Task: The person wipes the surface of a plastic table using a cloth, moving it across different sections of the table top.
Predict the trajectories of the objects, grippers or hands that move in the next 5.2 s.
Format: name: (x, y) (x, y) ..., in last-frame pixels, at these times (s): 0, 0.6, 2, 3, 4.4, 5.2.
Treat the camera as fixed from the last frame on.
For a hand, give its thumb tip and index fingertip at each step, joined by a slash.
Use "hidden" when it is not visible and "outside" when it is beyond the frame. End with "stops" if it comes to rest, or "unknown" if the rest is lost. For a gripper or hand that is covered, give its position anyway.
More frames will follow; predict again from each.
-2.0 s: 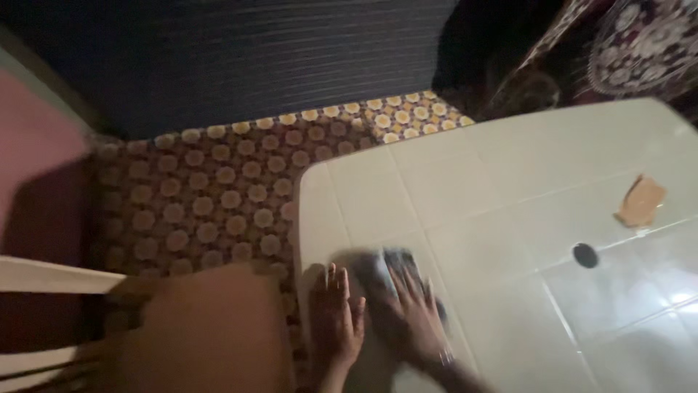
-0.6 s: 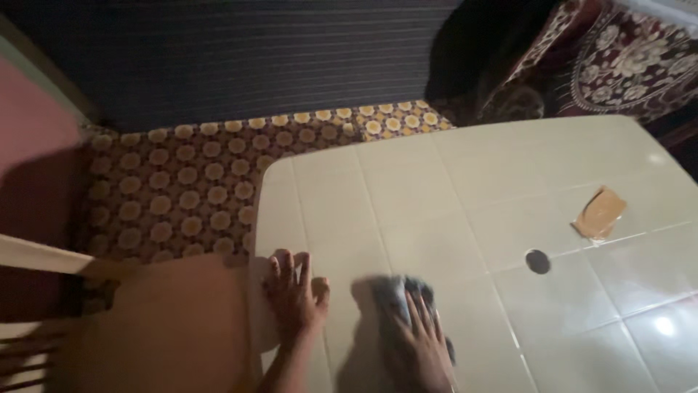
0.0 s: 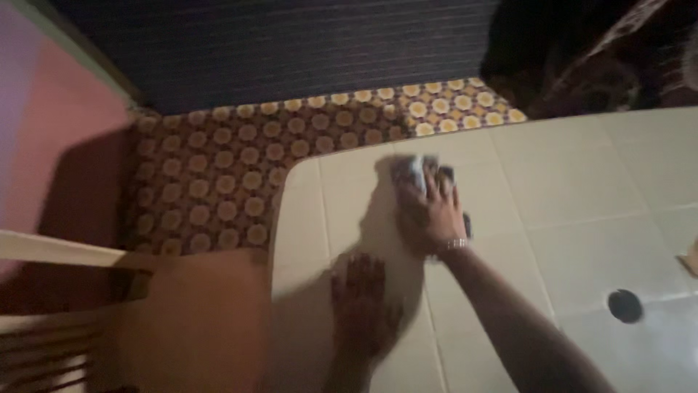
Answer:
grey-blue cloth: (426, 183) (494, 266) (555, 332) (597, 214) (542, 239) (529, 120)
left hand: (398, 300)/(375, 260) (406, 289)/(380, 248) (421, 286)/(393, 246) (476, 273)/(455, 234) (488, 274)/(466, 233) (481, 272)/(454, 229)
right hand: (400, 218)/(400, 183) (457, 309)/(462, 270) (516, 370)/(529, 328) (549, 230)/(571, 206) (509, 270)/(512, 242) (496, 143)/(504, 119)

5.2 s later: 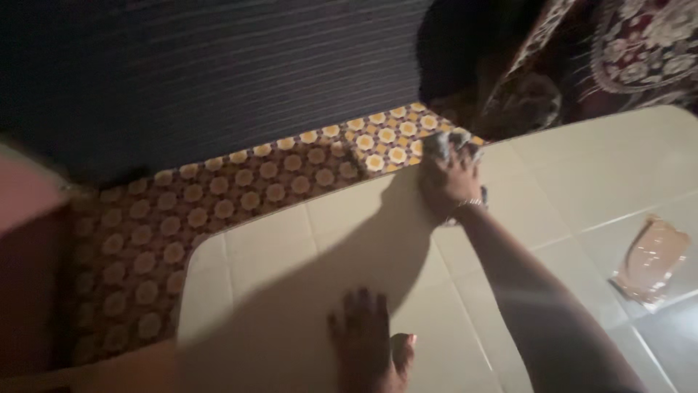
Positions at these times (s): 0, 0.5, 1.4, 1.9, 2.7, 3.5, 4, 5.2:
grey-blue cloth: (453, 155) (479, 360) (393, 277) outside (326, 273) (293, 260) (223, 277) (442, 318)
left hand: (415, 338)/(378, 292) (412, 338)/(379, 299) (386, 341)/(358, 306) outside outside outside outside outside
right hand: (424, 181)/(429, 155) outside/(444, 369) (375, 333)/(373, 284) outside (301, 328)/(304, 276) (259, 307)/(271, 263) (198, 345)/(200, 295) (407, 355)/(425, 320)

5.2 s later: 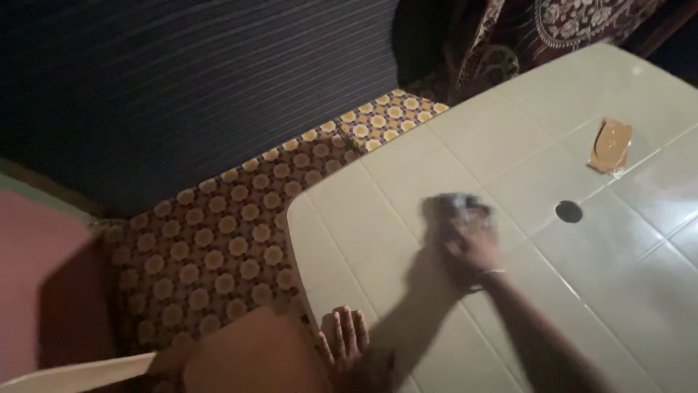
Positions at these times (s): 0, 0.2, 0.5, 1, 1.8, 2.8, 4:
grey-blue cloth: (462, 213) (552, 231) (486, 250) (371, 379) (501, 296) (577, 366) (653, 317)
left hand: (372, 333)/(353, 308) (385, 344)/(349, 309) (382, 344)/(347, 307) (369, 374)/(332, 340) outside/(366, 369) outside/(423, 385) outside
right hand: (444, 246)/(450, 220) (516, 262)/(516, 241) (460, 282)/(469, 255) outside (472, 331)/(479, 301) outside/(548, 370) (608, 340)/(623, 314)

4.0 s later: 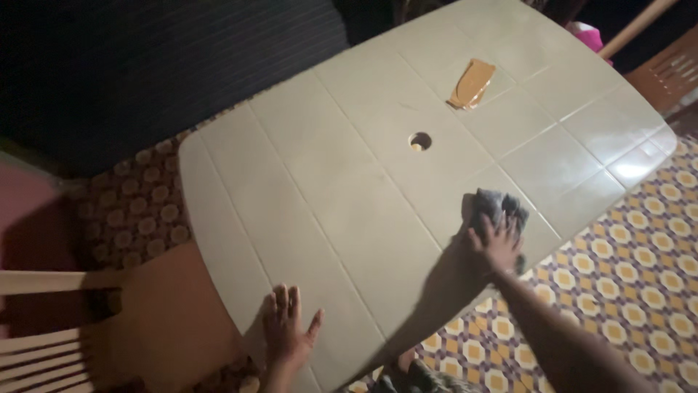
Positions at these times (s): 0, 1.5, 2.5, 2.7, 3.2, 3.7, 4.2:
grey-blue cloth: (499, 216) (339, 266) (355, 270) (346, 276) (506, 186) (319, 269) (432, 232)
left hand: (320, 314)/(291, 288) (316, 312)/(301, 299) (325, 301)/(314, 285) (326, 304)/(298, 283) (332, 319)/(306, 292) (316, 325)/(290, 308) (322, 323)/(292, 301)
right hand: (464, 240)/(479, 218) (353, 309)/(335, 288) (364, 291)/(361, 256) (353, 312)/(341, 277) (475, 209)/(493, 184) (321, 317)/(306, 273) (439, 281)/(428, 253)

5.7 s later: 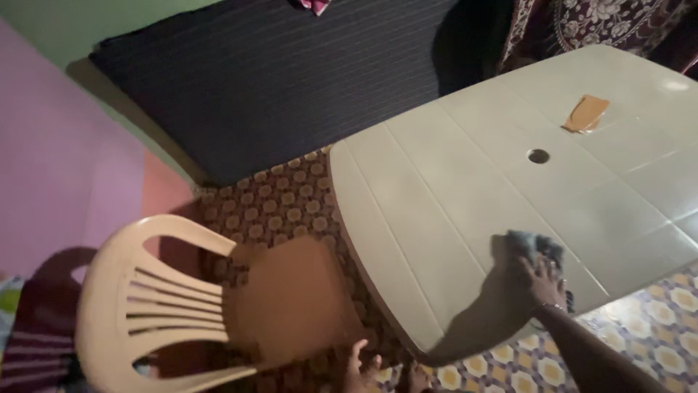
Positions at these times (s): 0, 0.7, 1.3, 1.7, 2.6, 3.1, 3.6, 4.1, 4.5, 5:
grey-blue cloth: (536, 254) (376, 259) (307, 264) (304, 246) (485, 303) (489, 317) (488, 321) (497, 330) (387, 175) (489, 320)
beige plastic armchair: (224, 306) (224, 306) (235, 306) (186, 340) (248, 298) (248, 298) hidden hidden hidden hidden
left hand: (382, 349)/(368, 332) (225, 297)/(208, 287) (123, 298)/(102, 305) (70, 326)/(44, 335) (307, 294)/(304, 279) (355, 265)/(358, 236) (378, 230)/(382, 204) (361, 189)/(375, 169) (344, 178)/(363, 161) (341, 183)/(369, 153)
right hand: (506, 278)/(517, 248) (369, 297)/(364, 271) (305, 276)/(316, 261) (304, 260)/(310, 242) (456, 313)/(481, 292) (447, 334)/(474, 316) (446, 340)/(473, 322) (458, 297)/(495, 320) (359, 186)/(376, 174) (453, 296)/(488, 317)

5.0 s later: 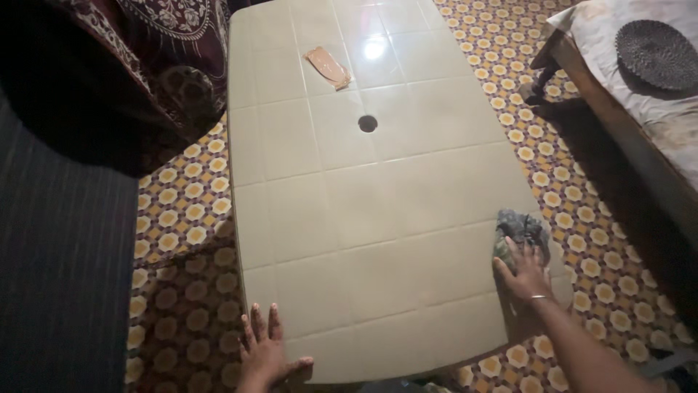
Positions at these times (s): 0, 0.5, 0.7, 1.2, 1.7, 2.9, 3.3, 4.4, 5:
grey-blue cloth: (522, 236) (329, 230) (280, 293) (470, 251) (384, 243) (476, 298) (343, 325) (531, 280) (550, 248)
left hand: (312, 362)/(271, 304) (294, 343)/(263, 321) (283, 332)/(255, 320) (303, 345)/(286, 311) (297, 339)/(278, 321) (321, 349)/(311, 309) (307, 347)/(303, 306) (362, 297)/(301, 274) (350, 295)/(303, 285)
right hand: (490, 258)/(511, 235) (313, 272)/(318, 240) (301, 335)/(278, 313) (459, 288)/(463, 260) (373, 285)/(371, 254) (455, 324)/(463, 306) (372, 377)/(345, 351) (489, 289)/(516, 275) (520, 273)/(536, 250)

